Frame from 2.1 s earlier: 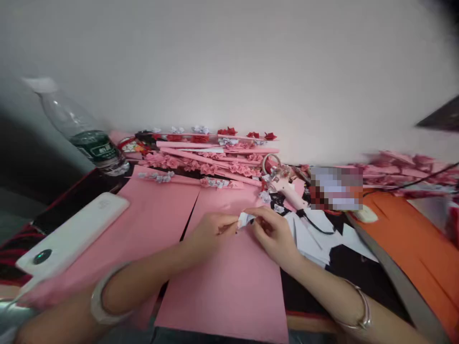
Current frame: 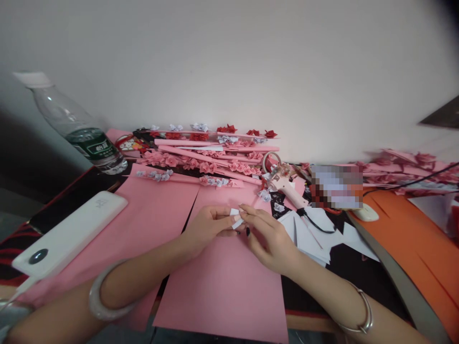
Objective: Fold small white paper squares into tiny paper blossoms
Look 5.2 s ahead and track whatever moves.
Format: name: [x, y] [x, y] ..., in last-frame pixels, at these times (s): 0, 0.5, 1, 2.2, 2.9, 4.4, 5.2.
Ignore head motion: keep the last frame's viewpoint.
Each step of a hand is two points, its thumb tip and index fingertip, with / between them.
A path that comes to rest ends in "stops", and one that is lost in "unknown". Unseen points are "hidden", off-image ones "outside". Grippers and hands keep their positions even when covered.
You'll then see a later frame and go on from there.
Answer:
small white folded paper: [237, 219] [241, 232] [244, 229] [243, 224] [242, 226] stops
left hand: [240, 217]/[245, 216] [244, 233]/[247, 219] [244, 230]/[245, 218] [238, 224]/[245, 213] [235, 227]/[249, 215] [243, 220]/[239, 246] [246, 229]/[238, 248]
right hand: [253, 234]/[238, 216] [245, 226]/[255, 237] [249, 222]/[253, 238] [249, 230]/[257, 238] [248, 234]/[254, 242] [249, 227]/[255, 240] [250, 227]/[253, 241]

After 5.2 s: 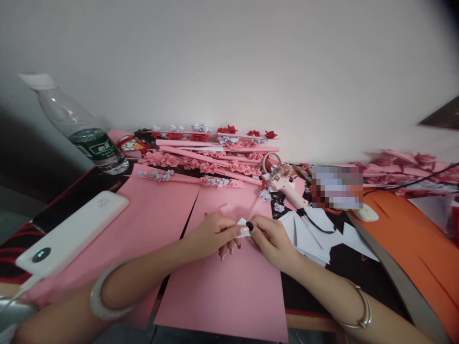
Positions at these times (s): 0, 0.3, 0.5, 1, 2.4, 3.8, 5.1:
left hand: [247, 229]/[238, 247] [248, 231]/[239, 247] [245, 230]/[237, 248] [245, 236]/[237, 249] [242, 220]/[249, 227] [245, 229]/[246, 233] [243, 231]/[246, 241]
right hand: [250, 227]/[253, 240] [250, 227]/[255, 240] [250, 227]/[254, 240] [248, 228]/[252, 240] [247, 226]/[247, 219] [251, 220]/[252, 225] [248, 222]/[253, 225]

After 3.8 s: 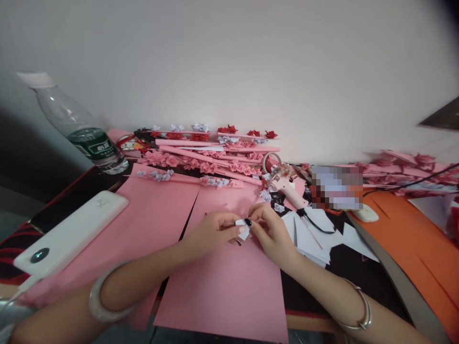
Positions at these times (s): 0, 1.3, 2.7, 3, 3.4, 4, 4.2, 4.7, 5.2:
small white folded paper: [243, 228] [244, 234] [242, 222] [243, 221] [242, 220] [242, 220] [242, 220] [241, 216] [241, 215]
left hand: [245, 229]/[246, 234] [243, 231]/[246, 242] [241, 221]/[241, 234] [241, 220]/[244, 232] [244, 220]/[245, 232] [243, 220]/[243, 230] [245, 223]/[244, 232] [242, 220]/[243, 226] [242, 219]/[245, 224]
right hand: [251, 221]/[252, 226] [248, 222]/[254, 225] [254, 217]/[254, 219] [250, 220]/[255, 226] [250, 227]/[256, 239] [249, 228]/[252, 238] [248, 229]/[251, 237] [248, 228]/[243, 227] [257, 219]/[256, 220]

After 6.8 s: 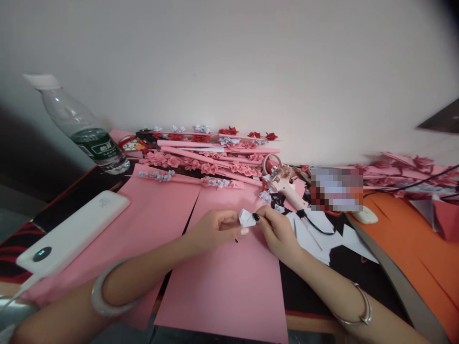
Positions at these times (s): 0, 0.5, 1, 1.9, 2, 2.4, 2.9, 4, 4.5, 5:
small white folded paper: [247, 219] [238, 220] [237, 221] [238, 228] [238, 229] [239, 227] [245, 235] [246, 235] [245, 216] [241, 219]
left hand: [247, 232]/[249, 226] [243, 222]/[240, 227] [243, 223]/[240, 228] [244, 228]/[245, 237] [244, 230]/[245, 239] [246, 232]/[245, 237] [249, 241]/[249, 248] [239, 249]/[234, 249] [242, 219]/[246, 212] [240, 217]/[245, 225]
right hand: [258, 217]/[256, 225] [253, 222]/[247, 219] [251, 225]/[243, 220] [249, 232]/[239, 226] [250, 234]/[239, 229] [252, 234]/[240, 230] [253, 224]/[252, 227] [243, 244]/[250, 245] [252, 221]/[244, 234] [257, 222]/[247, 206]

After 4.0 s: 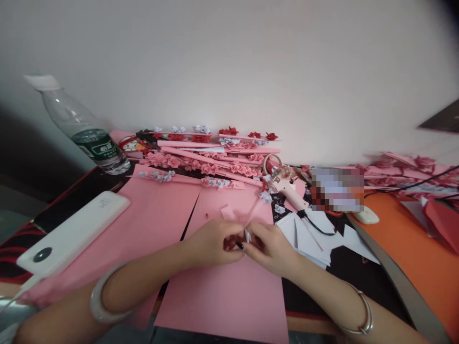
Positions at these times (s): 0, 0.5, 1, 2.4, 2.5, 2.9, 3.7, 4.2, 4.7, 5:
small white folded paper: [247, 236] [245, 217] [242, 220] [242, 219] [242, 219] [241, 219] [240, 221] [238, 220] [242, 220] [243, 226]
left hand: [239, 250]/[235, 250] [242, 220]/[247, 212] [241, 218]/[246, 225] [240, 219]/[243, 225] [240, 217]/[244, 226] [241, 214]/[244, 226] [241, 217]/[244, 227] [238, 214]/[243, 227] [244, 225]/[246, 229] [247, 232]/[246, 236]
right hand: [243, 245]/[251, 246] [253, 221]/[245, 235] [257, 223]/[248, 207] [254, 224]/[244, 211] [254, 224]/[243, 211] [256, 225]/[243, 213] [255, 229]/[243, 227] [254, 233]/[242, 228] [260, 219]/[250, 212] [249, 227]/[256, 239]

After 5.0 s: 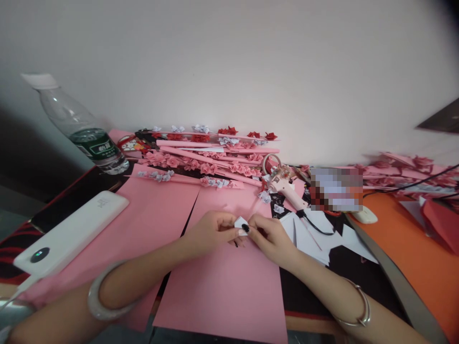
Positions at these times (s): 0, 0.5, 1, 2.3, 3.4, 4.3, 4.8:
small white folded paper: [242, 226] [246, 225] [241, 220] [239, 219] [240, 219] [240, 219] [244, 236]
left hand: [246, 232]/[245, 236] [244, 233]/[246, 236] [238, 223]/[241, 230] [238, 223]/[241, 230] [239, 220]/[243, 232] [238, 221]/[245, 228] [241, 234]/[244, 248]
right hand: [248, 226]/[254, 239] [257, 219]/[254, 226] [258, 224]/[243, 212] [253, 225]/[240, 212] [250, 228]/[237, 213] [254, 230]/[236, 218] [248, 228]/[249, 236]

